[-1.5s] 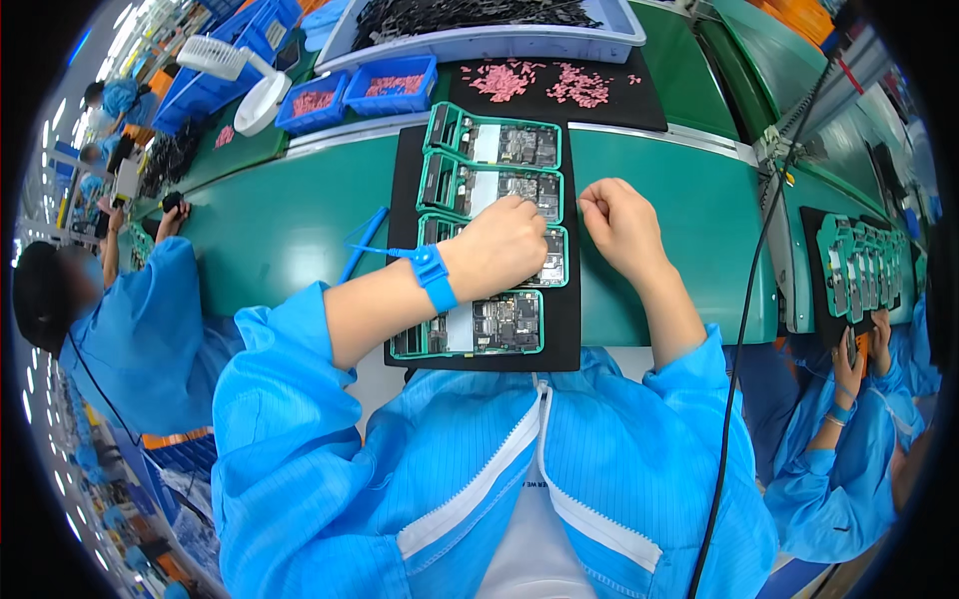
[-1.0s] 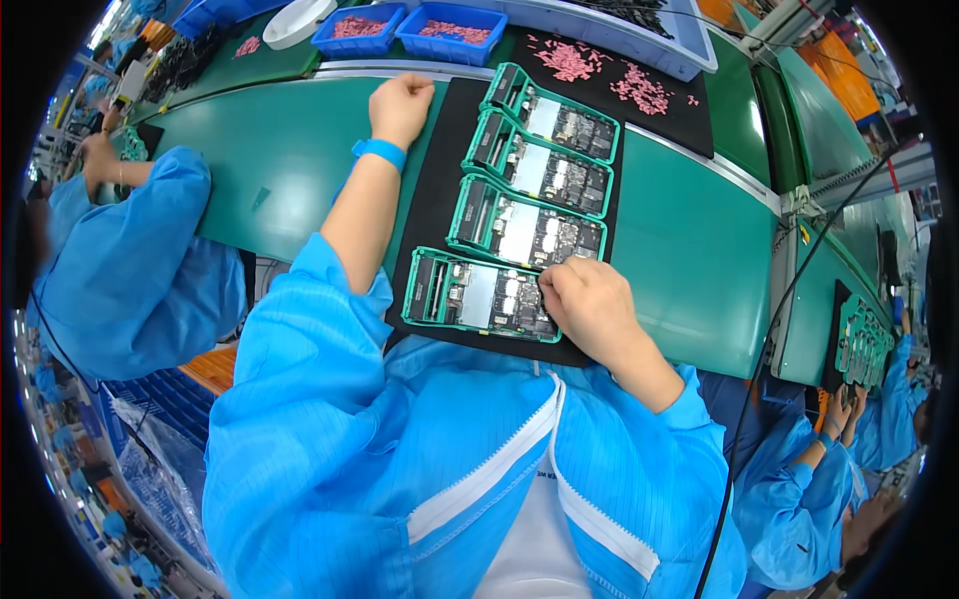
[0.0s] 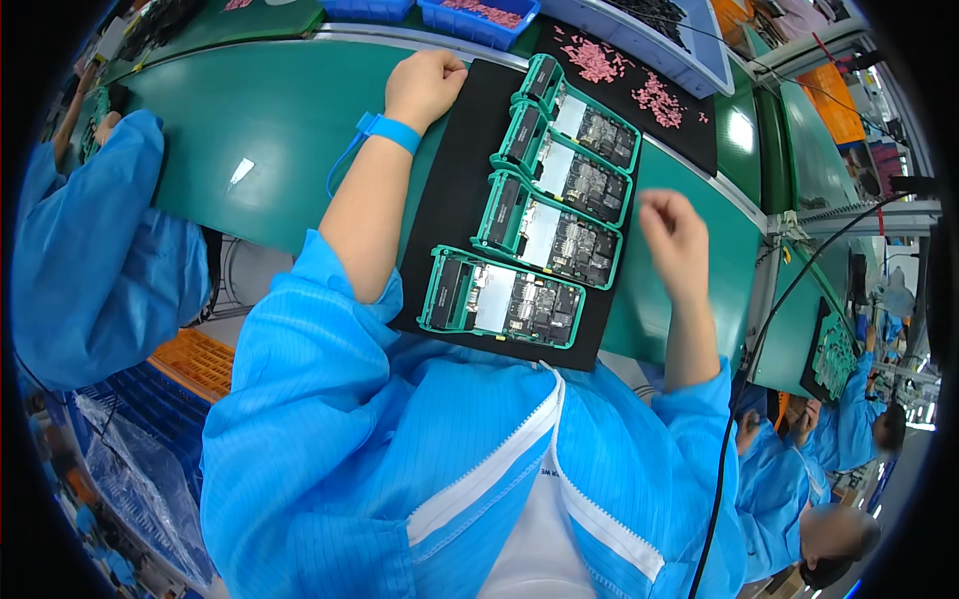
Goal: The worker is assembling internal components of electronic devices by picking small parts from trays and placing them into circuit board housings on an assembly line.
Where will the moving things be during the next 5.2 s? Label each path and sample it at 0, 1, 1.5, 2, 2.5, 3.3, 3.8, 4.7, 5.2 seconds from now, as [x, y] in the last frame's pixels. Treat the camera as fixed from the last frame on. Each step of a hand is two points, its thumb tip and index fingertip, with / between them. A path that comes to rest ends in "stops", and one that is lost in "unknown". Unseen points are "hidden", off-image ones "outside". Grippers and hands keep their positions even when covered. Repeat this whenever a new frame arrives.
black tray with four green circuit board housings: [527, 214] [621, 237] [736, 292] [761, 305] stops
left hand: [462, 74]/[458, 73] [462, 62]/[454, 61] [453, 58]/[449, 53] [445, 53]/[441, 48] [439, 53]/[436, 52] [592, 71]/[587, 68] [638, 91]/[634, 88] [638, 98]/[634, 95] [633, 103]/[632, 100]
right hand: [640, 211]/[639, 199] [728, 249]/[733, 248] [786, 339]/[786, 346] [743, 298]/[759, 295] [634, 109]/[641, 101] [684, 127]/[685, 120] [680, 125]/[679, 120] [675, 128]/[674, 123] [672, 130]/[672, 124]

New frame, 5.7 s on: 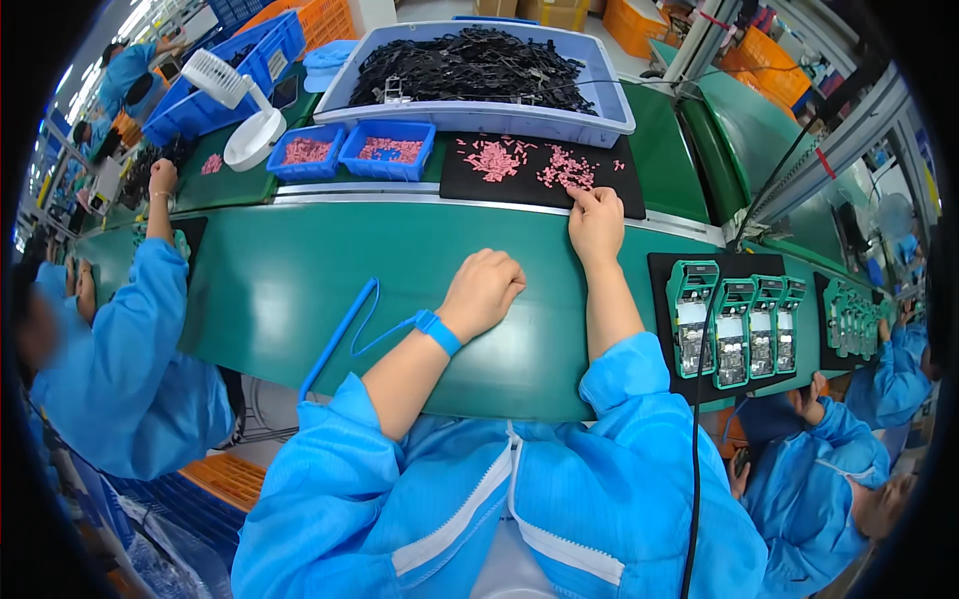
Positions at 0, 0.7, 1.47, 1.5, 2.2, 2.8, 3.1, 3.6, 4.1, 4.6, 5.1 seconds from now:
left hand: [516, 286]/[513, 287] [518, 292]/[515, 291] [534, 305]/[531, 305] [535, 306]/[531, 306] [534, 302]/[531, 300] [485, 275]/[482, 272] [356, 307]/[351, 304] [415, 372]/[412, 370] [382, 350]/[379, 352] [391, 356]/[387, 358] [389, 322]/[387, 321]
right hand: [578, 204]/[571, 195] [565, 200]/[572, 201] [576, 264]/[584, 266] [577, 265]/[584, 267] [578, 268]/[583, 268] [564, 260]/[567, 263] [560, 252]/[562, 255] [561, 256]/[565, 248] [562, 268]/[565, 258] [580, 280]/[581, 272] [613, 271]/[616, 262]

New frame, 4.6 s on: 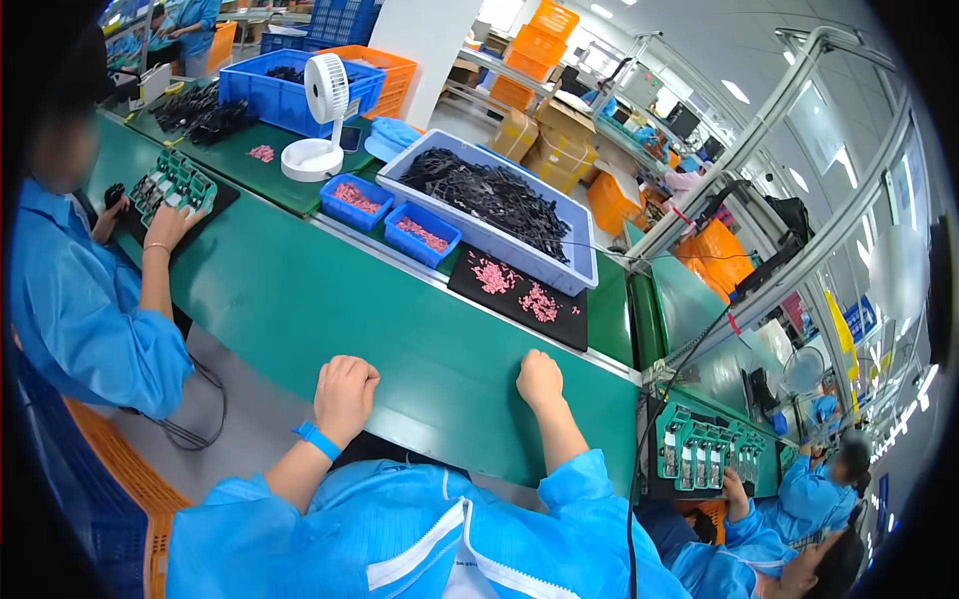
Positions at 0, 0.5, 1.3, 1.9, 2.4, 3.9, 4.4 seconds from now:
black tray with four green circuit board housings: [177, 195] [177, 195] hidden hidden hidden [260, 287] [370, 353]
left hand: [374, 381]/[372, 382] [380, 353]/[378, 352] [386, 349]/[373, 345] [398, 347]/[382, 344] [395, 347]/[381, 343] [231, 225]/[231, 224] [257, 353]/[257, 358]
right hand: [529, 369]/[530, 363] [556, 365]/[559, 359] [584, 378]/[586, 374] [585, 377]/[588, 373] [581, 372]/[583, 369] [577, 370]/[578, 369] [490, 354]/[491, 353]

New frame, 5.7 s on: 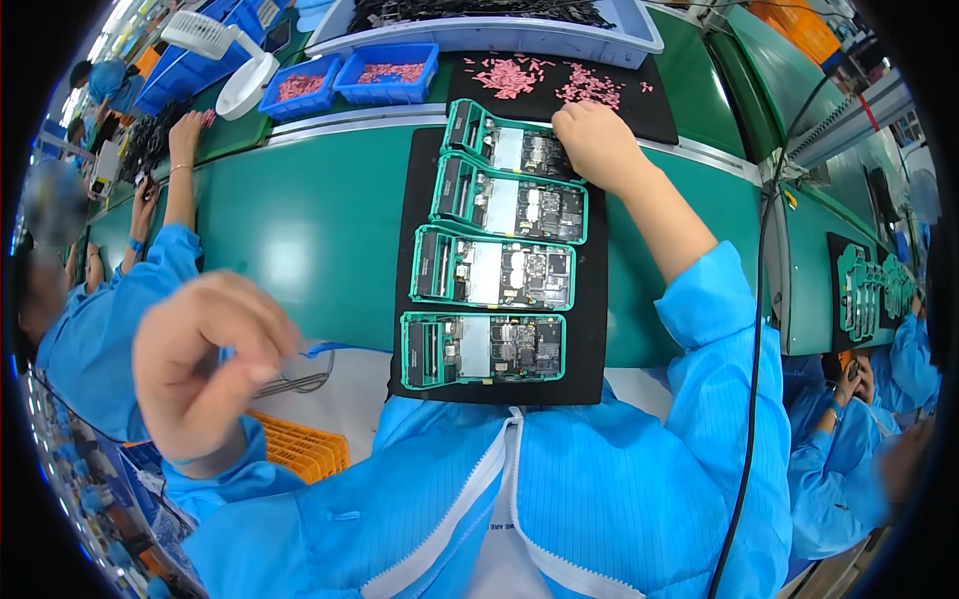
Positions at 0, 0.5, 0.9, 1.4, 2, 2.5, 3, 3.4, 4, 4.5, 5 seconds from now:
left hand: [273, 374]/[264, 372] [525, 172]/[521, 166] [545, 179]/[540, 176] [551, 186]/[545, 183] [464, 165]/[473, 149] [532, 78]/[534, 76] [542, 74]/[541, 74] [531, 76]/[529, 73] [563, 73]/[558, 69] [519, 66]/[511, 64] [528, 234]/[524, 230]
right hand: [565, 141]/[557, 130] [565, 144]/[561, 137] [569, 144]/[559, 133] [573, 138]/[565, 127] [569, 94]/[569, 90] [583, 113]/[583, 107] [594, 158]/[599, 159] [586, 158]/[589, 158] [608, 166]/[611, 163] [560, 160]/[561, 149] [585, 168]/[585, 165]

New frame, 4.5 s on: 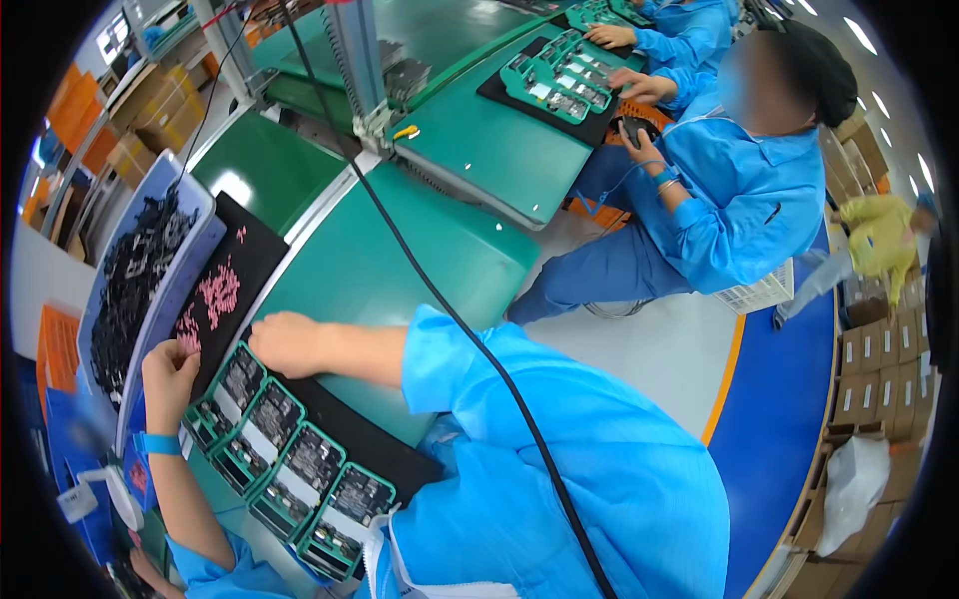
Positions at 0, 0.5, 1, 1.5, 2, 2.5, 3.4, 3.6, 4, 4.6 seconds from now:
left hand: [196, 365]/[193, 369] [304, 466]/[302, 464] [321, 459]/[318, 460] [340, 473]/[335, 472] [335, 474]/[331, 471] [282, 456]/[282, 447] [212, 381]/[207, 376] [215, 380]/[212, 378] [219, 377]/[214, 376] [262, 395]/[263, 395]
right hand: [282, 371]/[276, 362] [295, 362]/[295, 356] [302, 364]/[302, 360] [384, 489]/[379, 491] [387, 502]/[385, 500] [374, 495]/[361, 496] [221, 348]/[221, 342] [226, 352]/[226, 344] [240, 337]/[241, 331] [321, 385]/[322, 384]

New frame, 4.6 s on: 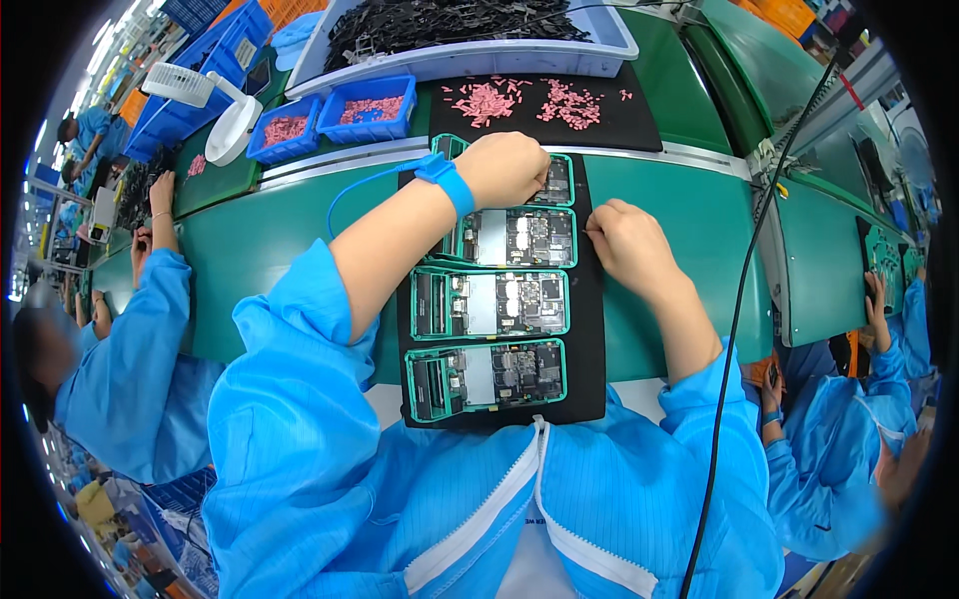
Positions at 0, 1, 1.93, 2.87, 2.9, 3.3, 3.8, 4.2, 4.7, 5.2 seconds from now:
black tray with four green circuit board housings: [498, 277] [498, 277] [498, 277] [498, 277] [498, 277] [498, 277] [513, 285] [531, 287] [740, 275] [749, 259]
left hand: [534, 182]/[530, 182] [524, 187]/[532, 182] [442, 133]/[448, 110] [402, 175]/[402, 163] [402, 176]/[402, 164] [407, 176]/[407, 162] [403, 173]/[404, 161] [399, 177]/[401, 166] [403, 171]/[405, 159] [394, 168]/[396, 157]
right hand: [597, 231]/[599, 231] [602, 232]/[600, 228] [553, 247]/[558, 242] [581, 261]/[549, 255] [582, 261]/[548, 256] [599, 262]/[557, 256] [557, 189]/[588, 184] [612, 217]/[635, 197] [815, 296]/[829, 298] [811, 284]/[830, 299]

